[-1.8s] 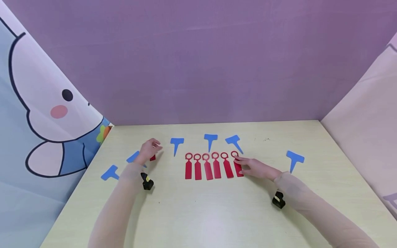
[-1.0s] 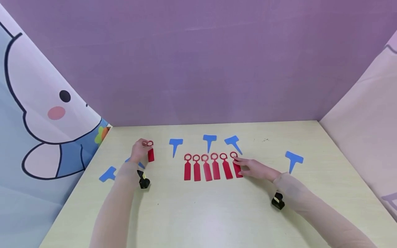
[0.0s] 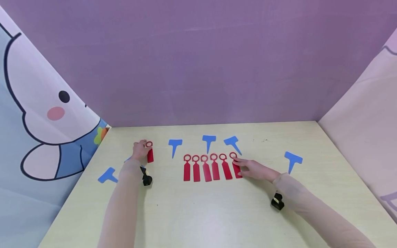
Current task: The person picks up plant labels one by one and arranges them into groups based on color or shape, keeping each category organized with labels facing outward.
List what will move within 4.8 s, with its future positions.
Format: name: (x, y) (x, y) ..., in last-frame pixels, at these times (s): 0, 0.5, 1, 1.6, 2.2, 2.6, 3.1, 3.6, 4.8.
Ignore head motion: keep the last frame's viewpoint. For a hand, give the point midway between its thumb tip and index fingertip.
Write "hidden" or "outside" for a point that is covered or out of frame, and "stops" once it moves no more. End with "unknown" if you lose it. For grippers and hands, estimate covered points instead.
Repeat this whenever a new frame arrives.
red ring-top plant tag: (150, 153) (150, 153) (151, 154) (150, 154) (155, 151) (159, 152) (163, 154) (168, 159) (178, 167)
left hand: (147, 143) (148, 144) (147, 145) (145, 144) (151, 141) (155, 140) (161, 143) (167, 147) (177, 155)

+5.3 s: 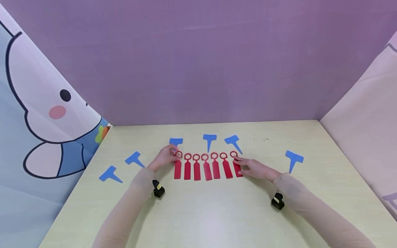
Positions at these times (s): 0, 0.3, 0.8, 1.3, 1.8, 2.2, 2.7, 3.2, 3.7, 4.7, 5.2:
left hand: (177, 155) (178, 156) (178, 156) (178, 156) (177, 154) (172, 153) (163, 155) (148, 158) (129, 162) (112, 170) (111, 172)

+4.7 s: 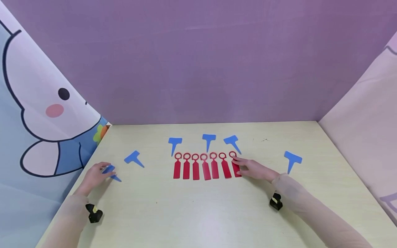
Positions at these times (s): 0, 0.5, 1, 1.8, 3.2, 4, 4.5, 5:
blue T-shaped plant label: (110, 172) (109, 172) (110, 172) (110, 172) (120, 171) (141, 173) (153, 176) (159, 180)
left hand: (111, 169) (110, 171) (109, 172) (109, 171) (115, 165) (137, 166) (150, 169) (157, 173)

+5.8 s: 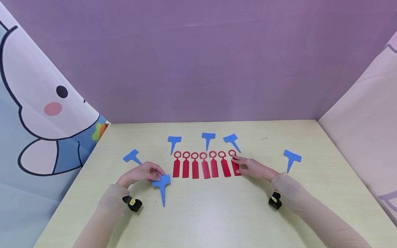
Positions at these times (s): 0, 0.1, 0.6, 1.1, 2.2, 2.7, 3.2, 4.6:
left hand: (161, 178) (161, 178) (162, 180) (162, 180) (158, 174) (148, 165) (140, 160) (131, 154)

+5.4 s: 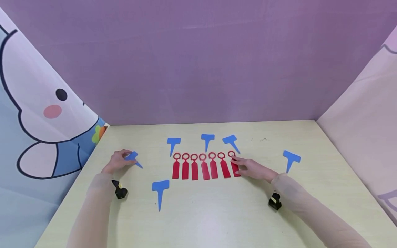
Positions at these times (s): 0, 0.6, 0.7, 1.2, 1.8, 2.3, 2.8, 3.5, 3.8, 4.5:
blue T-shaped plant label: (133, 158) (133, 158) (133, 158) (133, 158) (133, 158) (133, 158) (135, 157) (146, 159) (152, 161) (169, 169)
left hand: (132, 157) (132, 157) (133, 157) (133, 157) (133, 156) (129, 155) (129, 151) (141, 153) (149, 155) (166, 161)

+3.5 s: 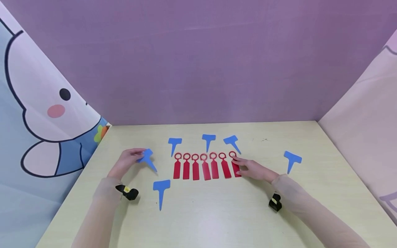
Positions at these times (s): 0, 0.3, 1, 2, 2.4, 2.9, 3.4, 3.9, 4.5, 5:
blue T-shaped plant label: (147, 158) (153, 161) (170, 168) (178, 183) (179, 185) (178, 188) stops
left hand: (142, 153) (150, 154) (168, 161) (179, 175) (179, 178) (180, 180) stops

